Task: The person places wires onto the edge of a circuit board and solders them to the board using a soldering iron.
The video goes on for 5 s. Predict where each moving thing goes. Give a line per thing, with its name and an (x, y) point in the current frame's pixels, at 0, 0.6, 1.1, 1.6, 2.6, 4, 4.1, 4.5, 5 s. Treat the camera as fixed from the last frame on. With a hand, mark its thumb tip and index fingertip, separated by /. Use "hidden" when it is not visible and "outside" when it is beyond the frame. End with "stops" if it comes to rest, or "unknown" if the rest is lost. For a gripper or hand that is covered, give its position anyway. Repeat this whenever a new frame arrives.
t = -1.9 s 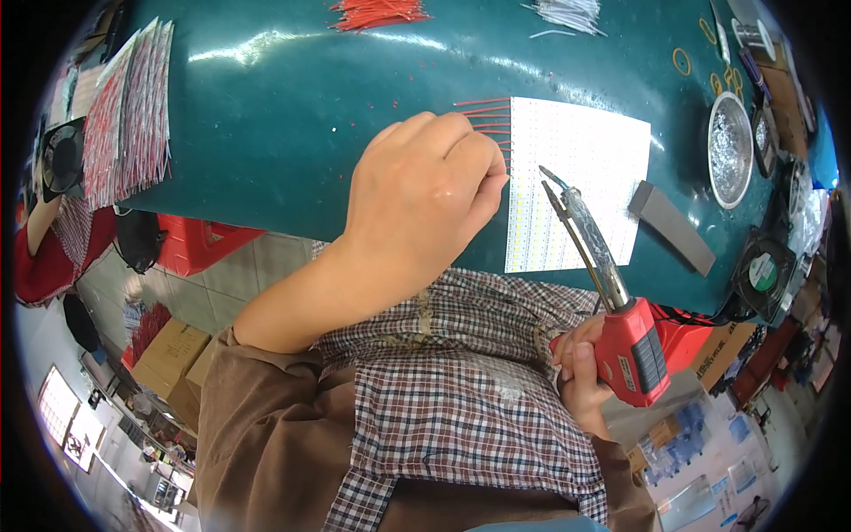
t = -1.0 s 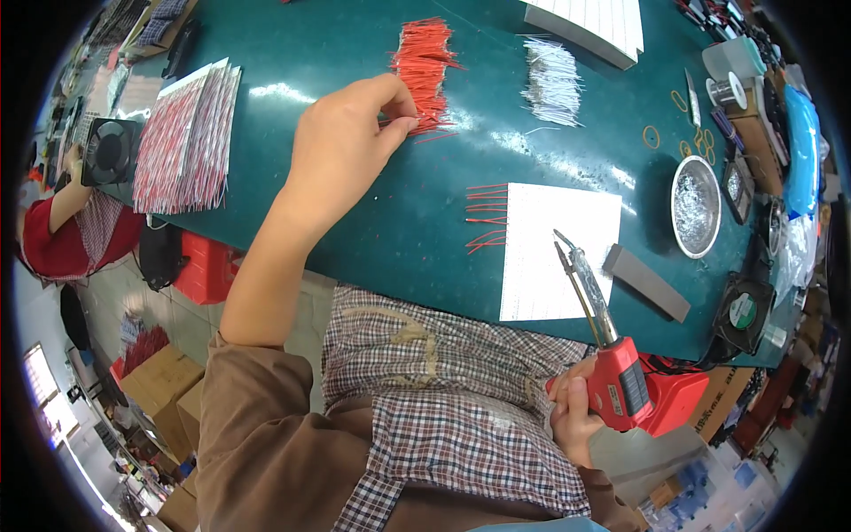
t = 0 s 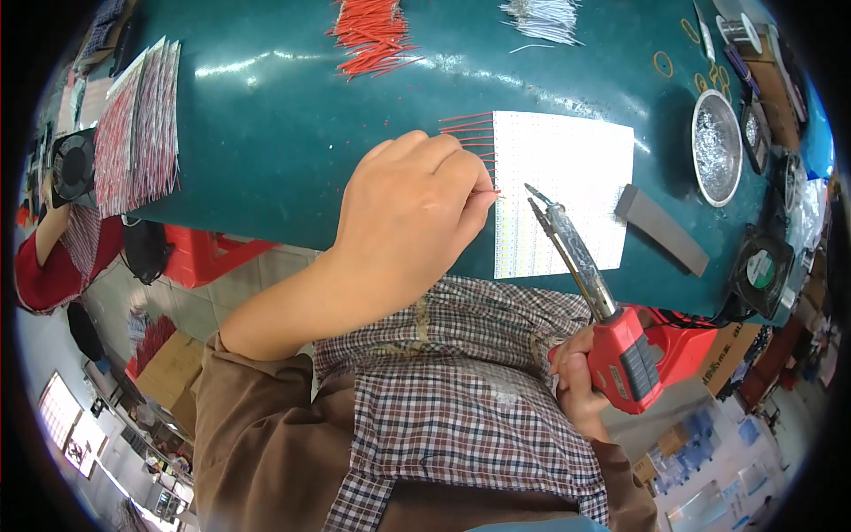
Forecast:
red soldering gun: (612, 323) (597, 320) (606, 323) (606, 324) (610, 332) (606, 333) (607, 333) (602, 338) (598, 340)
right hand: (566, 353)/(570, 347) (551, 356)/(558, 353) (558, 354)/(564, 357) (558, 351)/(562, 356) (565, 363)/(576, 337) (560, 361)/(566, 364) (559, 363)/(566, 360) (557, 368)/(569, 351) (552, 371)/(557, 361)

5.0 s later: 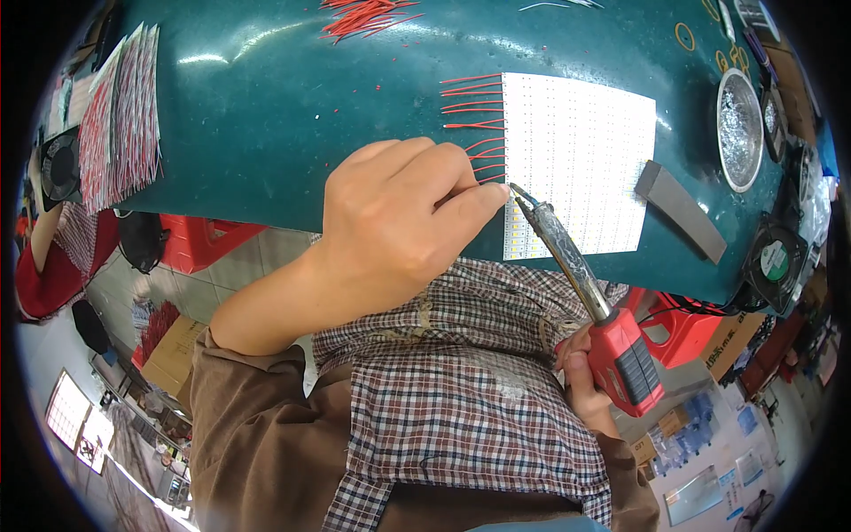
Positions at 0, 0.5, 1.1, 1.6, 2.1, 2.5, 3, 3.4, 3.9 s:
red soldering gun: (609, 325) (614, 326) (605, 320) (611, 324) (606, 324) (618, 328) (606, 320) (637, 324) (756, 256)
right hand: (560, 356)/(565, 345) (560, 357)/(567, 345) (558, 355)/(564, 341) (561, 356)/(566, 343) (558, 359)/(565, 348) (567, 356)/(573, 351) (559, 356)/(565, 343) (585, 351)/(591, 343) (719, 278)/(728, 269)

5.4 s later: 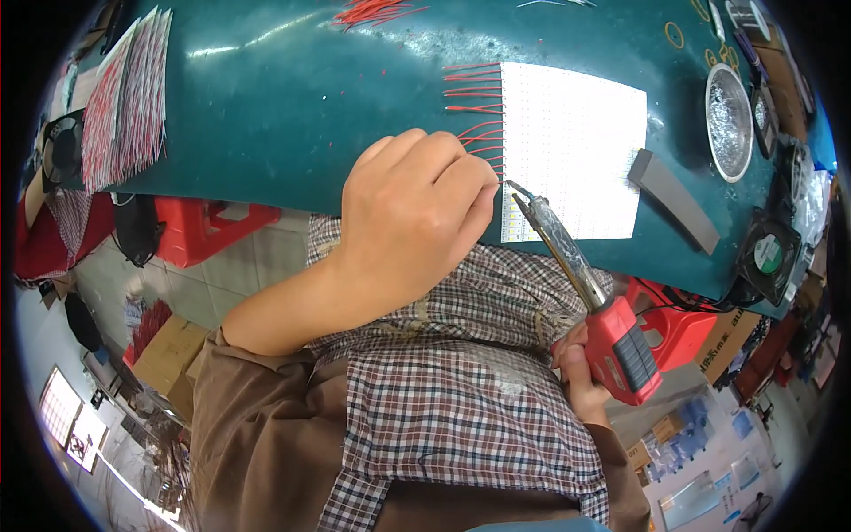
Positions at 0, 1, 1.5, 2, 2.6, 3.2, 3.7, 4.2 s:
red soldering gun: (605, 313) (620, 315) (620, 314) (613, 324) (604, 317) (616, 322) stops
short red wire: hidden hidden (405, 24) (498, 196) (497, 191) (496, 191) (495, 191) hidden
left hand: (475, 184)/(480, 185) (399, 53)/(383, 50) (384, 34)/(361, 30) (460, 206)/(482, 197) (463, 193)/(478, 191) (466, 194)/(477, 190) (469, 197)/(480, 171) (465, 192)/(498, 171)

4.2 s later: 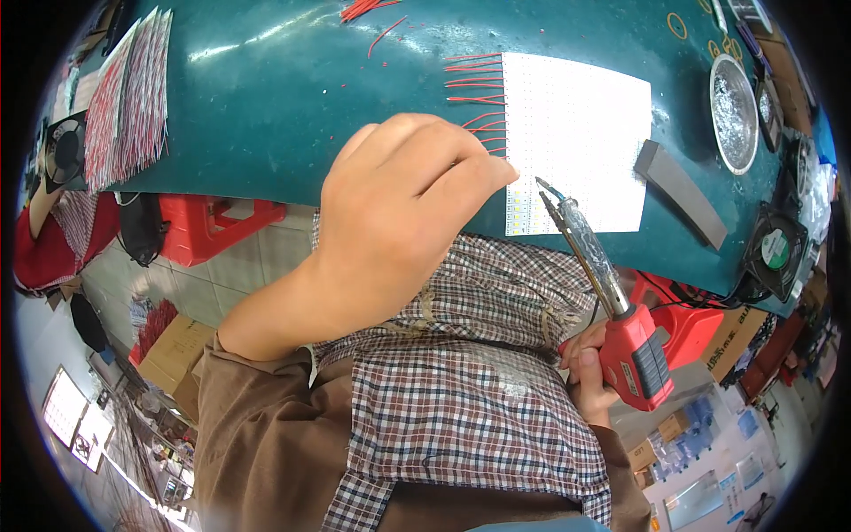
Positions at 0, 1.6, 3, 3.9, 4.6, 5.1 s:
short red wire: (383, 35) (383, 35) (403, 33) (502, 199) (502, 200) (477, 201)
left hand: (467, 184)/(499, 161) (481, 181)/(495, 178) (397, 33)/(375, 22) (481, 198)/(480, 196) (481, 198)/(479, 196) (389, 15)/(367, 7)

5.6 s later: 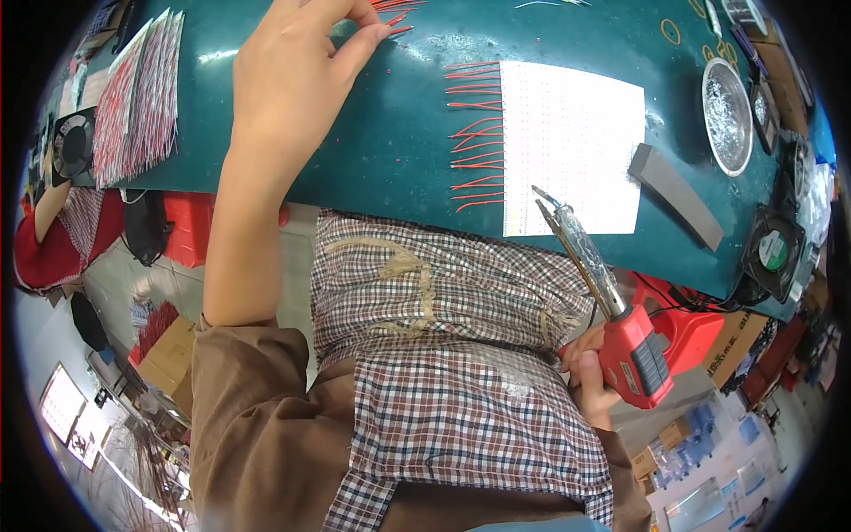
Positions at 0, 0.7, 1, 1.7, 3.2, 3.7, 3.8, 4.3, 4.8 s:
red soldering gun: (622, 321) (618, 329) (604, 327) (601, 326) (603, 332) (608, 333) (608, 333) (611, 336) (603, 337)
small bunch of red wires: (392, 23) (502, 211) (501, 210) (500, 207) (501, 215) (502, 215) (501, 215) (502, 222) (505, 227)
left hand: (380, 26)/(358, 27) (467, 215)/(489, 208) unknown
right hand: (581, 354)/(581, 355) (573, 359)/(578, 351) (561, 362)/(567, 351) (562, 360)/(568, 359) (559, 369)/(565, 358) stops

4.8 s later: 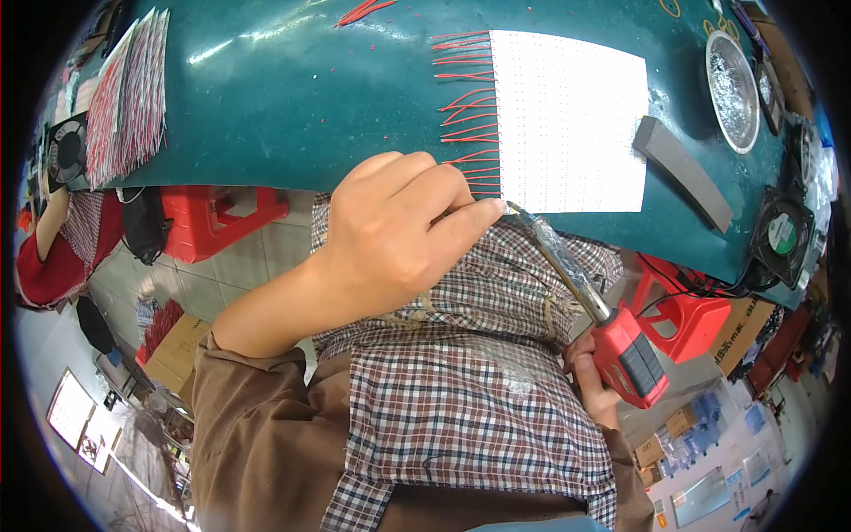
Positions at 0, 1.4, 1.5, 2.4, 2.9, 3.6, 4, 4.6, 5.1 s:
red soldering gun: (610, 323) (612, 325) (611, 325) (615, 322) (610, 321) (604, 318) (614, 321) (633, 319) (666, 298)
small bunch of red wires: (504, 205) (498, 203) (498, 202) (497, 206) (500, 204) (500, 205) (499, 206) (499, 205) (475, 198)
left hand: (466, 217)/(488, 204) (475, 211)/(479, 203) (475, 213)/(481, 204) (473, 219)/(482, 206) (466, 221)/(481, 202) (462, 221)/(480, 204) (461, 221)/(480, 204) (464, 215)/(480, 199) (387, 56)/(377, 48)
right hand: (566, 360)/(571, 350) (568, 360)/(572, 348) (568, 360)/(572, 348) (573, 357)/(582, 338) (565, 360)/(571, 348) (563, 357)/(568, 347) (568, 358)/(572, 348) (589, 349)/(584, 350) (618, 332)/(621, 315)

